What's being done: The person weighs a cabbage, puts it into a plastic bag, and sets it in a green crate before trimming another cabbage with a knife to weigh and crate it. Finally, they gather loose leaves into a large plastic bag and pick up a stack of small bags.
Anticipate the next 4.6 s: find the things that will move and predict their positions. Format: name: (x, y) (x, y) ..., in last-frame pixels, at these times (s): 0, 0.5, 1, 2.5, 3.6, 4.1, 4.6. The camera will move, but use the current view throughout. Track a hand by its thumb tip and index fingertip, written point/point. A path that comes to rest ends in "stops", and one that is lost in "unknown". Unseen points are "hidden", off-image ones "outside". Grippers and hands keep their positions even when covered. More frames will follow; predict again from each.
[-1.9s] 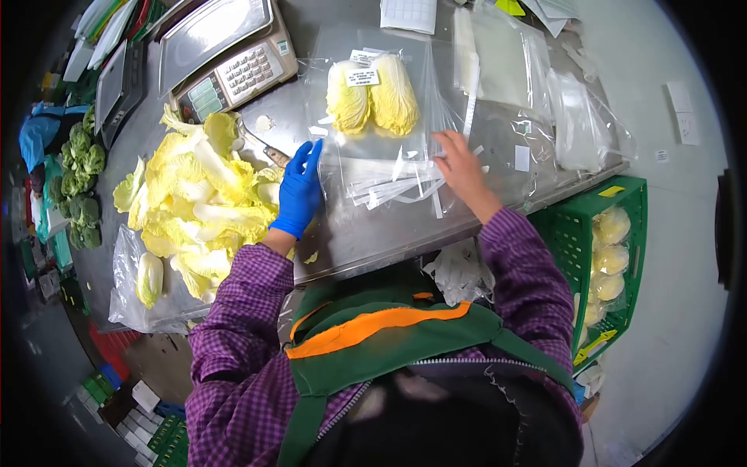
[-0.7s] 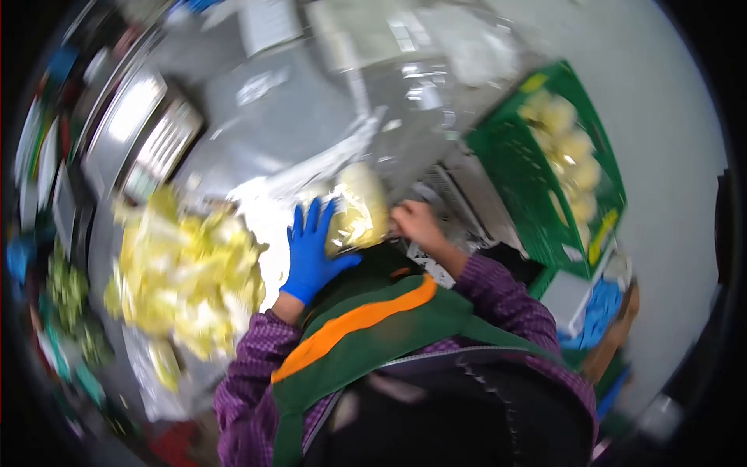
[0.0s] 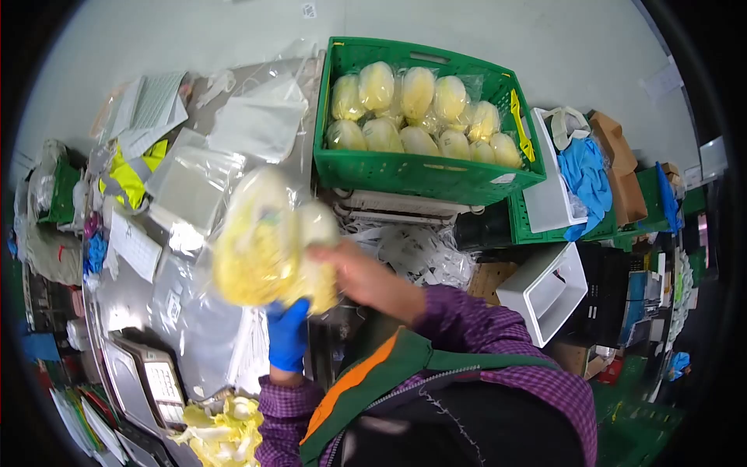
clear bag with two cabbages: (274, 248) (477, 99) hidden hidden hidden hidden hidden
napa cabbage: outside outside outside outside (157, 451) (138, 419) (139, 418)
napa cabbage: hidden hidden hidden outside (220, 464) outside hidden
left hand: (308, 304)/(289, 270) (352, 281)/(343, 267) (269, 419)/(260, 418) outside (145, 462)/(144, 449) (138, 443)/(142, 437) (125, 419)/(135, 421)
right hand: (310, 254)/(298, 241) (506, 90)/(492, 91) (355, 71)/(357, 56) outside/(190, 466) outside/(213, 451) outside (219, 401)/(207, 395)

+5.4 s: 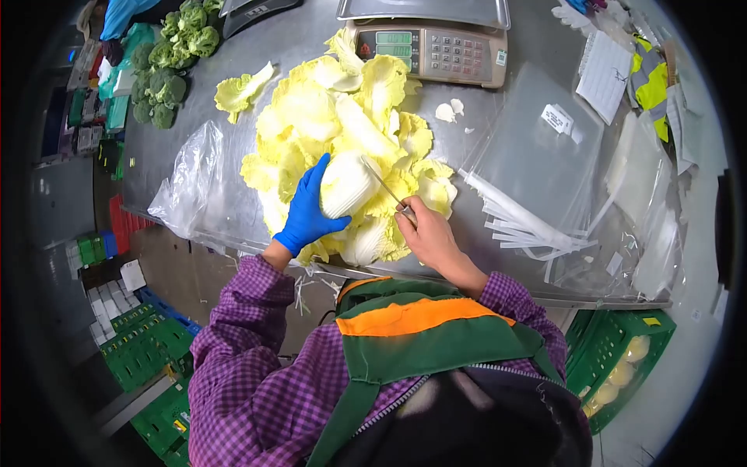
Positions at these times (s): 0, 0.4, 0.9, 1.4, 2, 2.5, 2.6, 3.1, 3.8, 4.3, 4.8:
napa cabbage: (349, 184) (351, 183) (353, 181) (355, 179) (351, 183) (350, 193) (351, 203) (367, 217) (333, 175) (317, 172) (324, 161)
small knife: (391, 194) (382, 185) (383, 180) (383, 175) (382, 164) (378, 153) (376, 161) (416, 187) (378, 141) (351, 144) (366, 173)
right hand: (400, 217)/(406, 208) (392, 208)/(401, 203) (394, 204)/(402, 199) (396, 202)/(405, 197) (392, 185)/(402, 180) (357, 186)/(374, 167) (355, 211)/(371, 176) (382, 233)/(406, 193) (350, 188)/(369, 159) (337, 187)/(352, 168) (340, 196)/(351, 177)

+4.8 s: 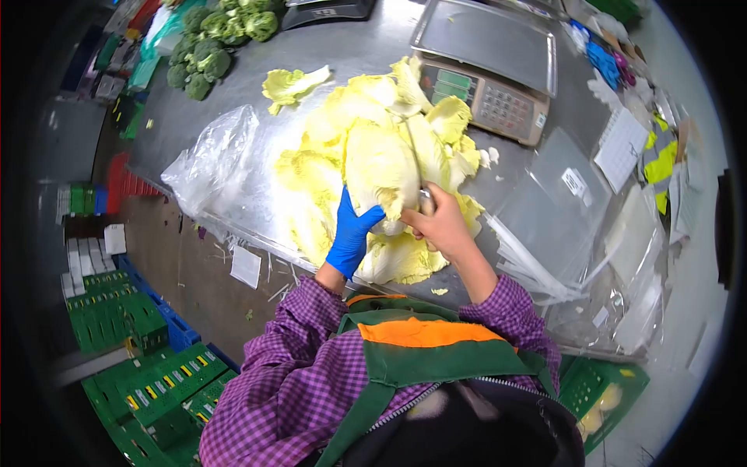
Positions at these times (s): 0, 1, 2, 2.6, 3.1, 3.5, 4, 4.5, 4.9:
napa cabbage: (382, 175) (473, 27) (528, 72) (515, 339) (556, 287) (570, 288) (575, 282) (581, 292) (595, 310)
small knife: (425, 196) (484, 182) (488, 190) stops
clear plastic bag with label: (551, 208) (551, 208) (551, 208) (551, 208) (560, 231) (568, 247) (566, 263) (577, 284) (581, 304)
left hand: (382, 205)/(365, 175) (478, 17)/(445, 15) (518, 85)/(514, 54) (533, 241)/(540, 233) (562, 245)/(567, 245) (557, 278)/(571, 251) (554, 297)/(565, 253) (578, 309)/(593, 295) (547, 347)/(558, 325)
right hand: (397, 212)/(406, 197) (473, 211)/(489, 190) (556, 244)/(564, 224) (528, 373)/(515, 341) (548, 306)/(572, 298) (572, 307)/(576, 296) (557, 297)/(583, 302) (582, 310)/(580, 299) (593, 324)/(594, 320)

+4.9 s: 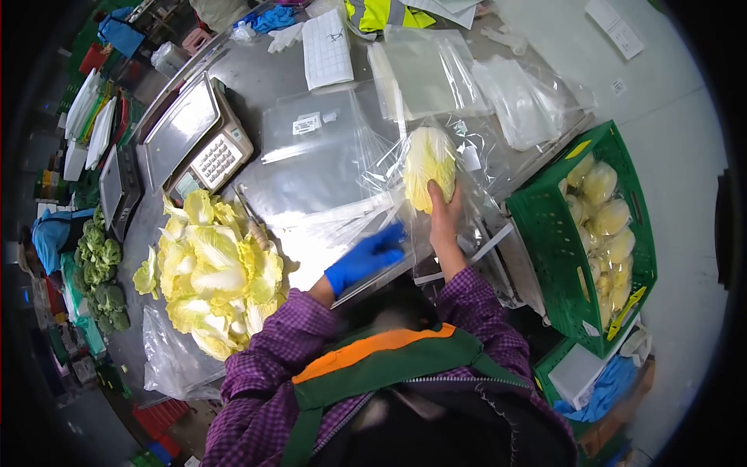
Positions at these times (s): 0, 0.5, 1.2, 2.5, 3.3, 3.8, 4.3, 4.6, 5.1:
napa cabbage: (430, 169) (411, 215) (436, 176) (434, 184) (434, 184) (434, 184) (434, 184) (438, 223) (439, 219)
clear plastic bag with label: (426, 177) (407, 222) (454, 180) (443, 206) (432, 203) (435, 210) (439, 209) (441, 225) (445, 219)
left hand: (400, 257)/(401, 226) (421, 151)/(421, 146) (447, 258)/(464, 243) (398, 265)/(406, 270) (402, 263)/(408, 265) (396, 268)/(401, 263) (407, 256)/(412, 246) (397, 227)/(398, 237) (448, 250)/(460, 220)
right hand: (433, 183)/(448, 174) (431, 236)/(432, 207) (453, 201)/(443, 186) (411, 287)/(412, 275) (410, 285)/(415, 280) (512, 349)/(509, 347) (491, 239)/(486, 233) (498, 228)/(494, 238) (483, 235)/(481, 245)

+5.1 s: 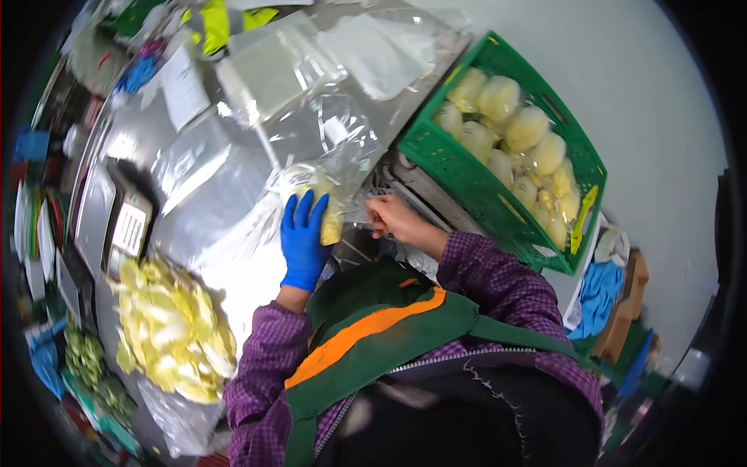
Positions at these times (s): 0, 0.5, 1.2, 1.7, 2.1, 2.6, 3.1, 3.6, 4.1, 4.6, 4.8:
napa cabbage: (313, 204) (347, 161) hidden hidden hidden hidden hidden hidden hidden hidden hidden
napa cabbage: hidden hidden (195, 411) (192, 398) (190, 442) (181, 431) (184, 438) (178, 440) (210, 460) outside outside
clear plastic bag with label: (322, 201) (348, 164) hidden hidden hidden hidden hidden hidden hidden hidden hidden
pile of loose cabbage leaves: (173, 329) (173, 329) (173, 329) (173, 329) (170, 338) (170, 338) (176, 343) (159, 358) (172, 347) (164, 354) (167, 393)
left hand: (332, 231)/(324, 199) (307, 198)/(324, 177) (251, 354)/(239, 356) (190, 386)/(188, 391) (198, 447)/(191, 429) (189, 434)/(185, 419) (193, 445)/(186, 427) (184, 447)/(178, 429) outside/(208, 448) outside outside
right hand: (367, 201)/(369, 213) (393, 153)/(376, 135) (511, 130)/(506, 144) (203, 340)/(185, 322) (175, 364)/(149, 348) (198, 411)/(181, 403) (136, 336)/(122, 316) (143, 358)/(134, 347) (178, 345)/(150, 329) (174, 385)/(157, 378) (236, 458)/(227, 449)

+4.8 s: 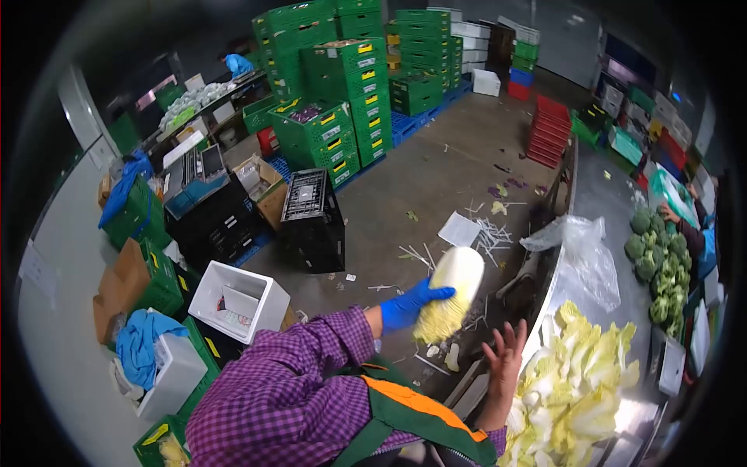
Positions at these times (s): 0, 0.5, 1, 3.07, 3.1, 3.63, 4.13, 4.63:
napa cabbage: (449, 294) (493, 262) hidden (448, 79) (446, 78) (404, 43) (391, 10) outside
green crate with a few bagged cabbages: (294, 16) (294, 16) (294, 16) (294, 16) (294, 16) (294, 16) (359, 0) outside
left hand: (454, 291)/(462, 283) (389, 245)/(397, 234) (348, 237)/(355, 235) (431, 66)/(431, 67) (429, 65)/(429, 66) (367, 34)/(364, 34) outside outside
right hand: (511, 347)/(524, 323) (510, 279)/(520, 270) unknown

